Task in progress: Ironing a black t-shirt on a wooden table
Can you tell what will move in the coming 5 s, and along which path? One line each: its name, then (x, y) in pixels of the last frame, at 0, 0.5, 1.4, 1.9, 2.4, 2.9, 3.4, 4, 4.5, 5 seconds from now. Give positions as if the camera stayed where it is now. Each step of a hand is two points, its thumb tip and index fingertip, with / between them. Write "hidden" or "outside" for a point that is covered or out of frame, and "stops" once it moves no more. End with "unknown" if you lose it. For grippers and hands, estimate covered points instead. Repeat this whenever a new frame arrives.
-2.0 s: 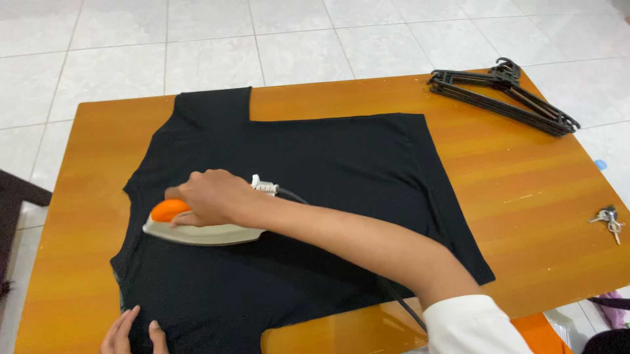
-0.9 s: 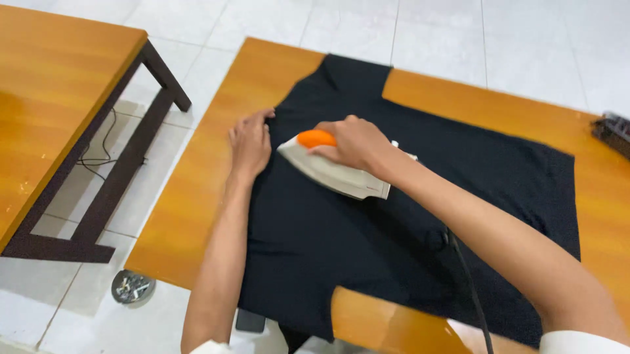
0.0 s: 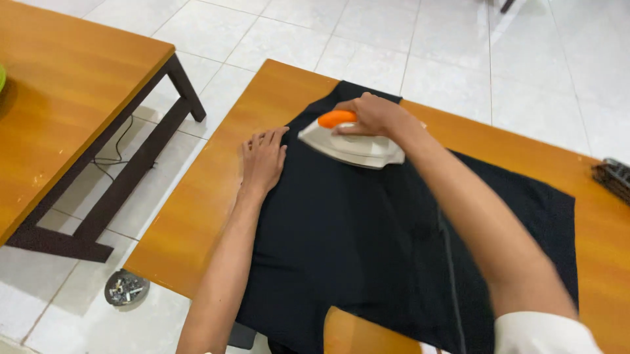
white iron with orange handle: (354, 141) (494, 175) (425, 168) (518, 189) (378, 153) (420, 167) (516, 187) (355, 153) (390, 160) (489, 200)
left hand: (284, 147)/(286, 128) (282, 147)/(288, 138) (305, 164)/(310, 145) (305, 162)/(308, 145) (303, 161)/(303, 139) (305, 162)/(298, 132) (308, 162)/(301, 136) (306, 160)/(297, 124) (301, 158)/(290, 126) (301, 159)/(294, 134)
right hand: (332, 131)/(333, 118) (490, 165)/(476, 146) (421, 156)/(401, 141) (514, 180)/(499, 158) (371, 141)/(358, 124) (421, 156)/(400, 138) (513, 177)/(498, 154) (350, 139)/(339, 125) (386, 146)/(373, 132) (491, 187)/(483, 172)

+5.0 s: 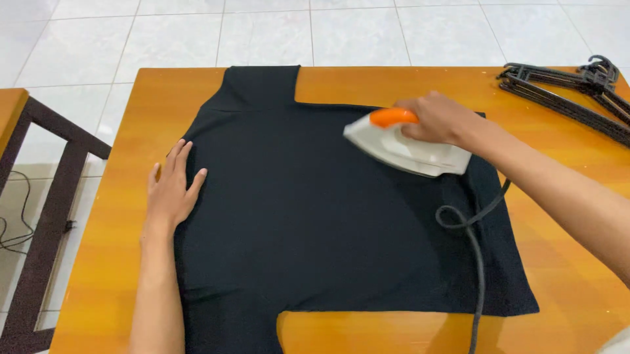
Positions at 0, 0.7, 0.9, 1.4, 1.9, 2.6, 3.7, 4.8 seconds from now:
white iron with orange handle: (408, 144) (404, 176) (387, 203) (336, 224) (286, 237) (216, 252) (404, 248) (344, 243)
left hand: (205, 170)/(190, 145) (204, 169)/(192, 147) (204, 169)/(193, 147) (202, 170)/(193, 146) (194, 171)/(192, 145) (175, 170)/(170, 149) (173, 174)/(167, 151) (227, 200)/(231, 165)
right hand: (405, 131)/(395, 118) (392, 161)/(390, 154) (381, 196)/(368, 183) (343, 221)/(326, 211) (268, 238)/(256, 219) (184, 257)/(178, 234) (385, 248)/(373, 220) (349, 231)/(331, 198)

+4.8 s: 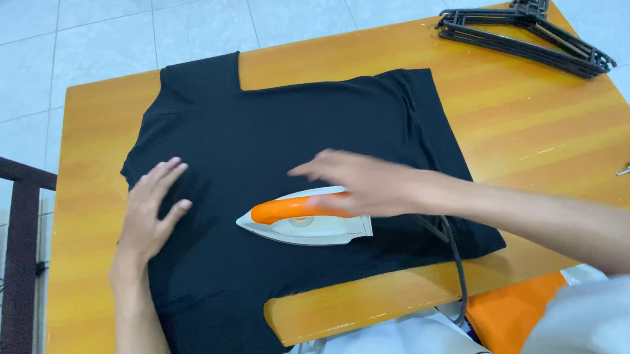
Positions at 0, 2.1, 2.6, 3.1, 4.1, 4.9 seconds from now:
white iron with orange handle: (309, 216) (312, 215) (315, 215) (312, 216) (394, 221) (512, 196)
left hand: (189, 201)/(186, 166) (283, 224)/(285, 196) (285, 222)/(288, 195) (166, 181)/(163, 164) (155, 191)/(138, 169) (478, 299)/(483, 277)

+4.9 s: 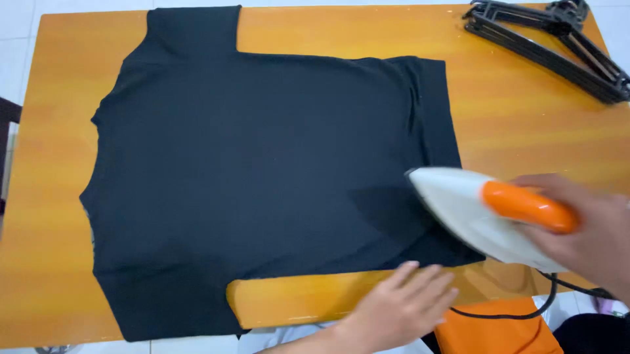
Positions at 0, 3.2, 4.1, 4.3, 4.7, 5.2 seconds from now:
white iron with orange handle: (500, 216) (164, 215) (256, 216) (334, 209) (359, 220) (309, 237)
right hand: (516, 218)/(519, 186) (133, 222)/(120, 197) (236, 224)/(231, 194) (318, 212)/(315, 181) (347, 227)/(339, 196) (287, 256)/(279, 224)

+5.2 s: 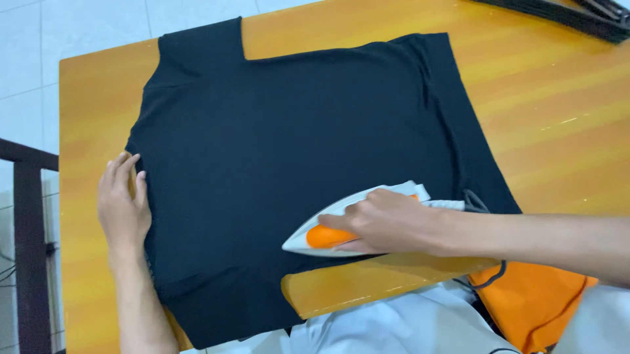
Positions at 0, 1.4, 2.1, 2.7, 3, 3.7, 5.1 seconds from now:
white iron with orange handle: (354, 224) (206, 110) (194, 107) (226, 93) (311, 61) (367, 43) (189, 111)
left hand: (139, 173)/(136, 155) (150, 171)/(138, 155) (147, 171)/(138, 147) (156, 174)/(143, 152) (157, 175)/(144, 151) (155, 175)/(141, 152) (151, 172)/(136, 155)
right hand: (336, 246)/(322, 217) (158, 108)/(170, 81) (160, 117)/(160, 92) (200, 101)/(190, 79) (289, 66)/(278, 39) (338, 45)/(331, 20) (147, 119)/(152, 96)

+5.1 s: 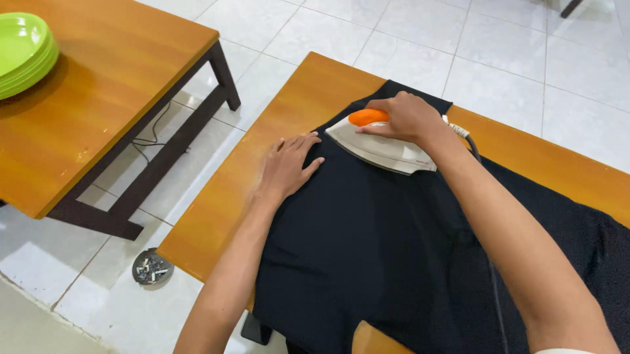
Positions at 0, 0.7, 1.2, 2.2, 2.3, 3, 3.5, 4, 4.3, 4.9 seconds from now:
white iron with orange handle: (384, 141) (392, 134) (387, 136) (383, 143) (386, 140) (534, 194) (557, 200) (383, 147) (387, 140) (469, 178)
left hand: (321, 159)/(320, 141) (315, 154)/(318, 140) (319, 158)/(320, 141) (319, 158)/(321, 139) (320, 157)/(321, 139) (323, 158)/(325, 141) (324, 157)/(325, 140) (319, 157)/(312, 127) (318, 157)/(311, 128) (318, 158)/(324, 141)
right hand: (356, 126)/(367, 114) (364, 123)/(377, 110) (363, 127)/(372, 110) (361, 136)/(366, 117) (366, 132)/(372, 115) (531, 183)/(525, 171) (553, 188)/(546, 169) (380, 135)/(374, 120) (385, 119)/(383, 108) (472, 167)/(467, 152)

